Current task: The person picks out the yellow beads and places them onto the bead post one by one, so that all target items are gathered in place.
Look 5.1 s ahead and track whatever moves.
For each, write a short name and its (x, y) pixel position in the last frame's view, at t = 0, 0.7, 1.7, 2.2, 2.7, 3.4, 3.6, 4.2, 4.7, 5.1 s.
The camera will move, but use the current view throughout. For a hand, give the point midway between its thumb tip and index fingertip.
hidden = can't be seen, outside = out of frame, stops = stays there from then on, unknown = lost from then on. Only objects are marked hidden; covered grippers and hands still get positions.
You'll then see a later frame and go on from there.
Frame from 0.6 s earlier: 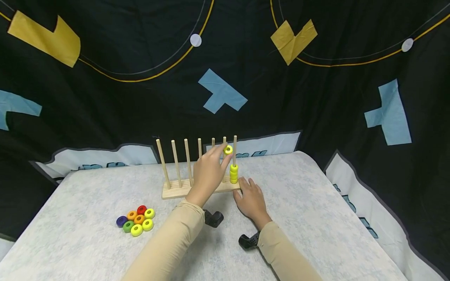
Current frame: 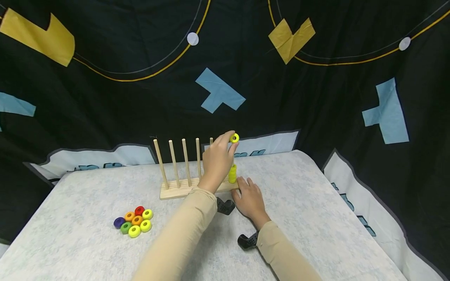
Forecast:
yellow bead: (234, 138) (234, 135) (233, 154) (232, 163) stops
left hand: (231, 137) (230, 133) (230, 138) (217, 156) (196, 192) (140, 224) (137, 227) (133, 232) (136, 231) (144, 229)

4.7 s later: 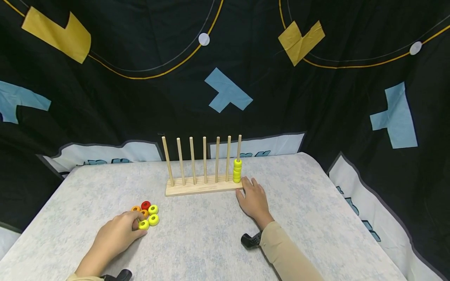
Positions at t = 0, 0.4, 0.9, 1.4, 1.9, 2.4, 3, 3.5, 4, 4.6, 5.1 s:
yellow bead: (143, 225) (150, 226) (175, 197) (209, 172) (235, 147) (239, 136) (240, 135) (240, 138) (240, 138) (238, 158) (238, 158)
left hand: (142, 226) (150, 225) (173, 196) (207, 172) (232, 147) (235, 135) (236, 134) (236, 137) (236, 137) (237, 139) (231, 145)

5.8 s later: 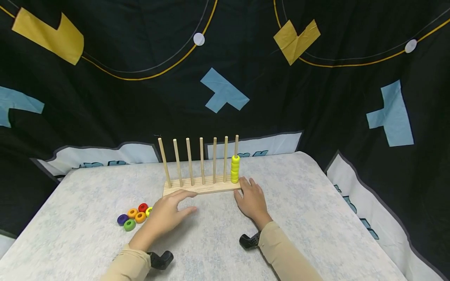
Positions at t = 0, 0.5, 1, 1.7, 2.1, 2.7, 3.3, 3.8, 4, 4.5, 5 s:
yellow bead: (157, 218) (157, 218) (156, 219) (174, 206) (198, 187) (225, 158) (236, 136) (237, 135) (237, 140) (237, 140) (236, 155)
left hand: (192, 199) (157, 217) (158, 216) (174, 204) (198, 187) (223, 158) (234, 135) (236, 136) (236, 139) (236, 139) (232, 142)

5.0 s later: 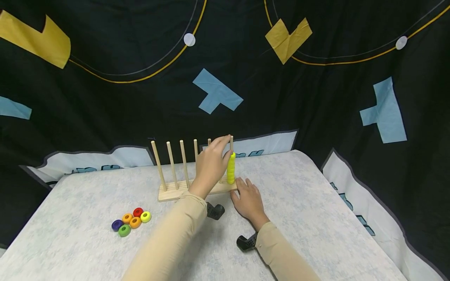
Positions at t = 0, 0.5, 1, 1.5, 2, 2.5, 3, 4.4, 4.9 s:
yellow bead: (146, 216) (146, 216) (145, 216) (145, 216) (148, 213) (159, 214) (178, 211) (230, 135) (232, 136)
left hand: (226, 143) (214, 183) (166, 202) (146, 219) (147, 214) (158, 213) (178, 208) (227, 134) (229, 135)

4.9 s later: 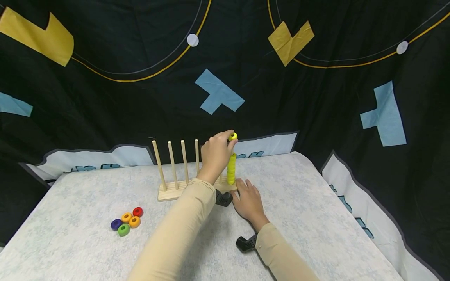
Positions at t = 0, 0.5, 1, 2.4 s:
yellow bead: (233, 137) (233, 140) (233, 141) (231, 150)
left hand: (230, 135) (230, 139) (229, 140) (212, 180)

